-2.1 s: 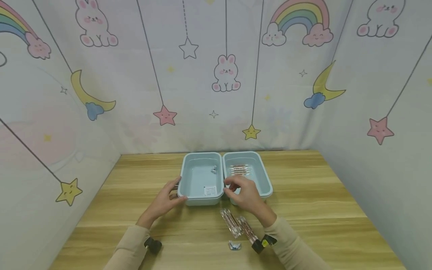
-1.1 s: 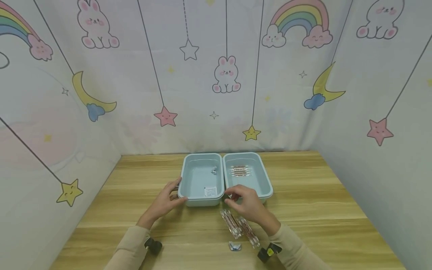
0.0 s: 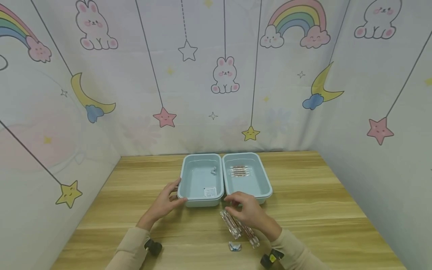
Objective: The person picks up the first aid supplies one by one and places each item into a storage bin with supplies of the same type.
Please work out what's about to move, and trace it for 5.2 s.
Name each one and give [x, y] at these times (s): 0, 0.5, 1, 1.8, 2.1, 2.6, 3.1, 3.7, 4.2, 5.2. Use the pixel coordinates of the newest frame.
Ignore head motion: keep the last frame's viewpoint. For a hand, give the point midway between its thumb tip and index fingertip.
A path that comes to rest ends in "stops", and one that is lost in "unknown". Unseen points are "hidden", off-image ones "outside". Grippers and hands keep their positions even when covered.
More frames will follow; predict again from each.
right hand: [221, 203] [221, 208] [221, 210] [222, 216] [222, 220] [223, 228] [222, 233] [223, 236] [225, 238] [227, 246]

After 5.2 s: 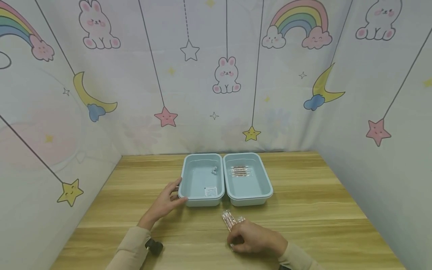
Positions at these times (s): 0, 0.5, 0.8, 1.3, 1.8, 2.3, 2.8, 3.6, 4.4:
small blue-and-white wipe packet: [233, 245] [233, 244] [233, 242] [231, 234] [229, 225] [226, 219] [224, 212] [222, 199] [220, 185]
right hand: [228, 245] [228, 244] [228, 240] [225, 233] [222, 225] [220, 219] [218, 212] [218, 198] [213, 185]

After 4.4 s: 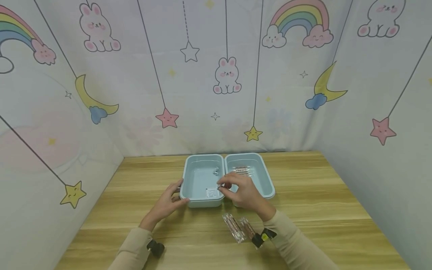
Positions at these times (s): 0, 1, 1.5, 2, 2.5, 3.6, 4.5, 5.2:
small blue-and-white wipe packet: [221, 186] [219, 176] [215, 173] hidden hidden [216, 173] stops
right hand: [214, 186] [214, 176] [210, 171] [211, 176] [211, 176] [220, 171] [240, 162] [253, 162]

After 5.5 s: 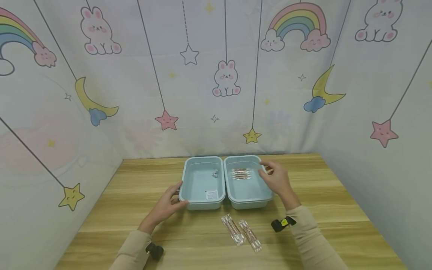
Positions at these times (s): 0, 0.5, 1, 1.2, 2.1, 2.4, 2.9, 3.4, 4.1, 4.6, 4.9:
left hand: [183, 190] [183, 190] [183, 190] [183, 190] [183, 190] [182, 189] [179, 186] [187, 186] [207, 201] [219, 210] [224, 215]
right hand: [255, 165] [259, 169] [261, 173] stops

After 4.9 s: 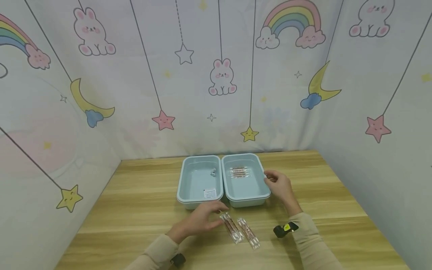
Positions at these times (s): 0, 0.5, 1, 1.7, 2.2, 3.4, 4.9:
clear pack of brown cotton swabs: [232, 227] [232, 227] [232, 227] [230, 233] [231, 232] [234, 222] [234, 192]
left hand: [222, 214] [225, 219] [225, 220] [221, 228] [221, 227] [225, 220] [225, 193]

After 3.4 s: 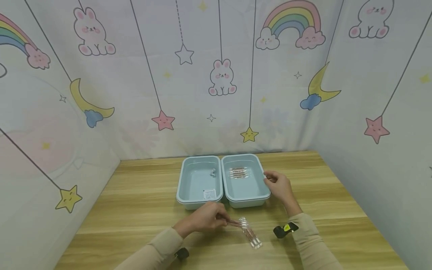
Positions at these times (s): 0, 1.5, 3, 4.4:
clear pack of brown cotton swabs: [234, 223] [233, 192] [236, 172] [243, 193]
left hand: [224, 221] [225, 193] [228, 175] [235, 177]

